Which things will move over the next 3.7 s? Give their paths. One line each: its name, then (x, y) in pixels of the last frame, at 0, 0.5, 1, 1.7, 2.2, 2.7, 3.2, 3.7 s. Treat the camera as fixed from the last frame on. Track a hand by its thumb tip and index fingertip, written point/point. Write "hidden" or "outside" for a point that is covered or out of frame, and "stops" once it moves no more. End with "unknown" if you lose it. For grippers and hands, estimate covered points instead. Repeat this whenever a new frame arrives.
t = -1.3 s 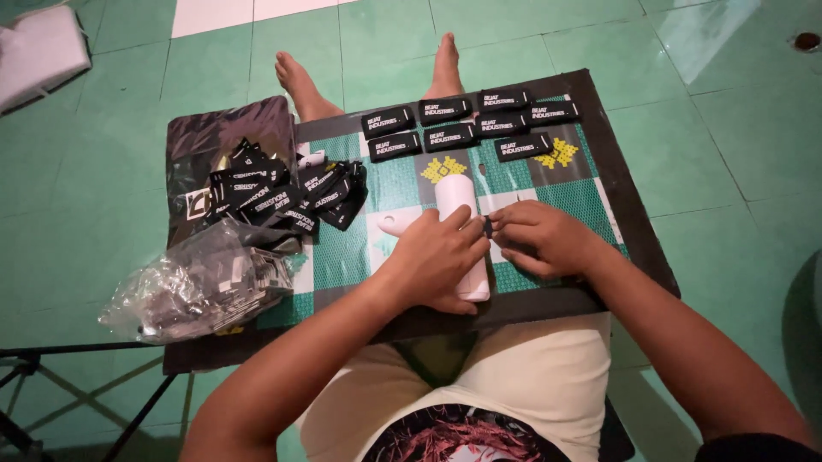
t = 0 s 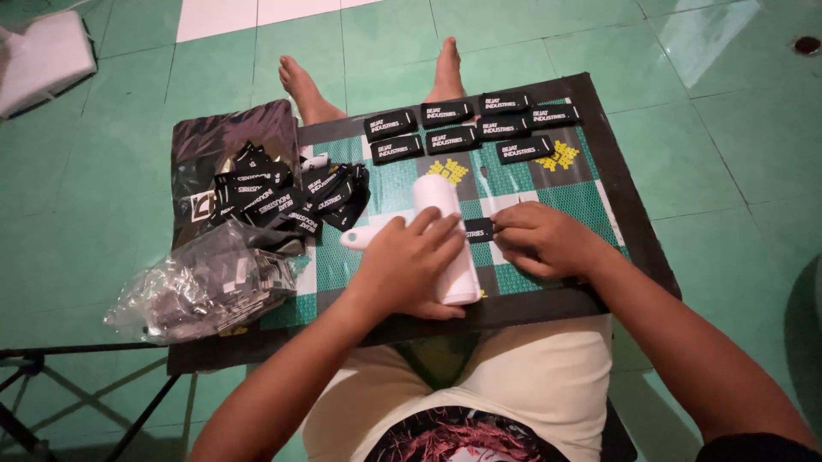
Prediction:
white lint roller: (438, 239) (456, 239) (436, 241) (456, 236) (458, 235) (448, 236) (429, 239) (443, 239)
left hand: (461, 314)/(462, 237) (473, 309)/(481, 243) (448, 312)/(460, 247) (474, 306)/(483, 235) (471, 303)/(480, 241) (461, 305)/(471, 244) (443, 307)/(451, 247) (454, 312)/(468, 242)

